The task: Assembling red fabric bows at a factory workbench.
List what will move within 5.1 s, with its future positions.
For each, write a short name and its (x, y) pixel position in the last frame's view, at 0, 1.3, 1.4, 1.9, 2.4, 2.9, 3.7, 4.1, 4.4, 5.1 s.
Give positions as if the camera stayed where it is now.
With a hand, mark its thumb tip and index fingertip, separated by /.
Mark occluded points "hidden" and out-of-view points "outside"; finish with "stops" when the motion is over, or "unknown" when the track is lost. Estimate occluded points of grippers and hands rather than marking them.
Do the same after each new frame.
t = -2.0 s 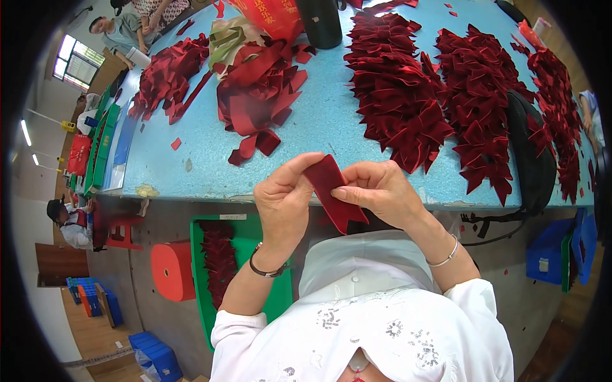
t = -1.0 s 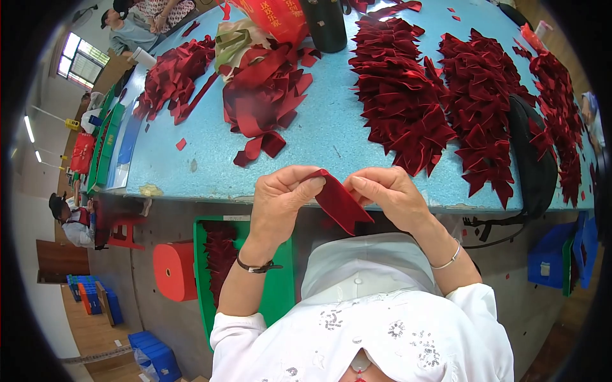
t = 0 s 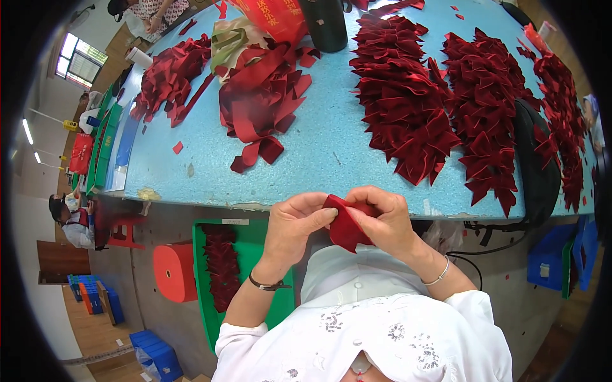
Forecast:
red velvet ribbon strip with notched ends: (345, 223) (329, 227) (328, 227) (328, 223) (323, 207) (335, 217) (336, 213) (344, 220) (348, 225) (350, 222)
left hand: (328, 210)/(332, 197) (320, 211)/(330, 211) (321, 211)/(330, 211) (324, 203)/(333, 204) (305, 181)/(318, 180) (318, 197)/(325, 192) (323, 204)/(328, 195) (325, 208)/(334, 199) (340, 228)/(348, 216) (337, 218)/(345, 212)
right hand: (348, 211)/(348, 202) (350, 226)/(342, 214) (349, 226)/(341, 215) (350, 235)/(341, 220) (337, 247)/(328, 236) (352, 225)/(361, 214) (344, 224)/(349, 216) (342, 226)/(349, 219) (343, 234)/(348, 227) (351, 231)/(353, 222)

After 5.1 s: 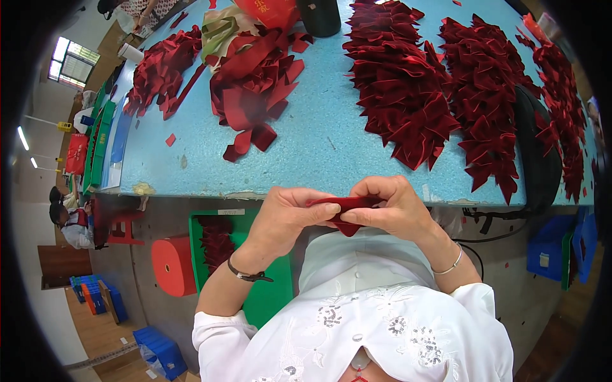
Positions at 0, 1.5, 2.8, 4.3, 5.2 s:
red velvet ribbon strip with notched ends: (346, 209) (337, 234) (334, 233) (337, 220) (335, 219)
left hand: (332, 205)/(340, 199) (329, 265)/(331, 249) (329, 258)/(324, 239) (338, 236)/(333, 211) (325, 248)/(323, 241)
right hand: (347, 218)/(349, 209) (352, 219)/(347, 208) (336, 211)/(324, 205) (339, 217)/(334, 200) (340, 213)/(335, 197)

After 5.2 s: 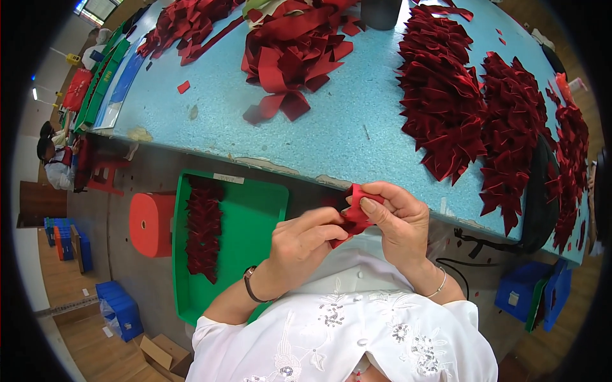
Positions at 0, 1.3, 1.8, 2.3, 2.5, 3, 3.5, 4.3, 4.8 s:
red velvet ribbon strip with notched ends: (357, 210) (348, 205) (339, 191) (351, 154) (342, 160) (308, 155) (306, 147) (306, 139) (311, 134)
left hand: (336, 238)/(341, 230) (329, 219)/(333, 200) (318, 219)/(325, 205) (298, 178)/(304, 175) (299, 182)/(306, 176) (271, 162)/(276, 155) (262, 147)/(266, 142) (246, 140)/(255, 140) (243, 144)/(252, 143)
right hand: (365, 205)/(362, 188) (360, 215)/(359, 194) (354, 211)/(354, 183) (381, 198)/(381, 175) (320, 157)/(318, 140) (319, 154)/(315, 147) (327, 143)/(320, 135) (356, 140)/(342, 126) (366, 136)/(350, 121)

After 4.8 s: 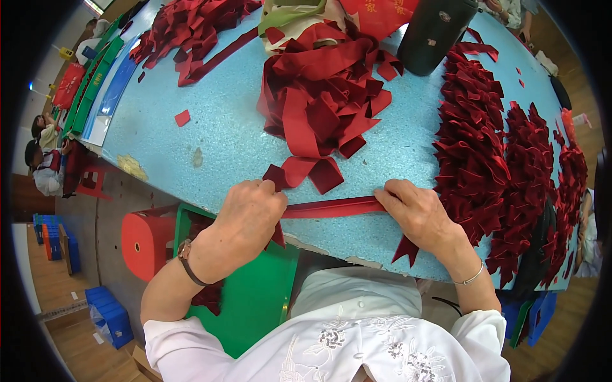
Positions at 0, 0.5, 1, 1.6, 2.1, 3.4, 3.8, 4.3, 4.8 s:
red velvet ribbon strip with notched ends: (339, 206) (338, 212) (340, 213) (349, 210) (358, 214) (371, 218) (365, 217) stops
left hand: (261, 210)/(272, 210) (256, 208)/(267, 206) (262, 221)/(264, 217) (272, 213)/(298, 193) (282, 217)/(308, 201) (273, 214)/(301, 194) (276, 216)/(302, 195) (274, 217)/(303, 194) (280, 215)/(304, 194)
right hand: (394, 208)/(381, 194) (404, 218)/(395, 206) (409, 222)/(403, 207) (408, 218)/(403, 202) (411, 224)/(410, 214) (448, 233)/(447, 226) (404, 217)/(403, 207) (408, 237)/(401, 219) (429, 247)/(421, 228)

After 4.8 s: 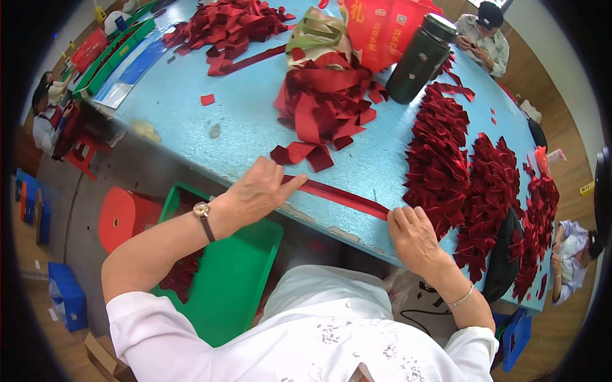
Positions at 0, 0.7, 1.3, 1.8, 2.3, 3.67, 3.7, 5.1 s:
red velvet ribbon strip with notched ends: (342, 198) (345, 200) (352, 204) (335, 197) (349, 201) (346, 201) (348, 204) (321, 203)
left hand: (275, 187)/(298, 172) (279, 190)/(300, 172) (275, 190)/(296, 172) (271, 189)/(296, 173) (271, 185)/(297, 170) (271, 184)/(302, 171) (271, 184)/(303, 172) (253, 178)/(276, 166)
right hand: (399, 233)/(392, 215) (303, 165)/(309, 181) (316, 181)/(324, 195) (347, 194)/(352, 209) (380, 206)/(385, 221) (358, 194)/(365, 212) (363, 198)/(369, 215) (288, 179)/(292, 173)

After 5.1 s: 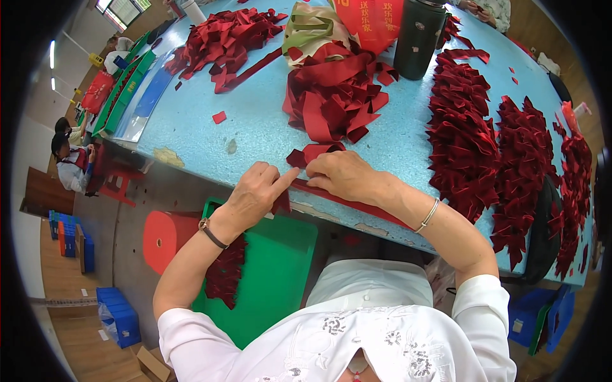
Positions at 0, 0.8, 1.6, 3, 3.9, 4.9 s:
red velvet ribbon strip with notched ends: (346, 202) (352, 211) (334, 223) (349, 231) (364, 226) (363, 229)
left hand: (275, 187)/(295, 172) (266, 198)/(287, 179) (312, 237)/(320, 220) (341, 220)/(344, 214) (360, 219)/(366, 211) (359, 214)/(362, 217)
right hand: (309, 182)/(313, 175) (311, 198)/(312, 195) (347, 218)/(346, 217) (363, 228)/(357, 222) (375, 225)/(375, 223) unknown

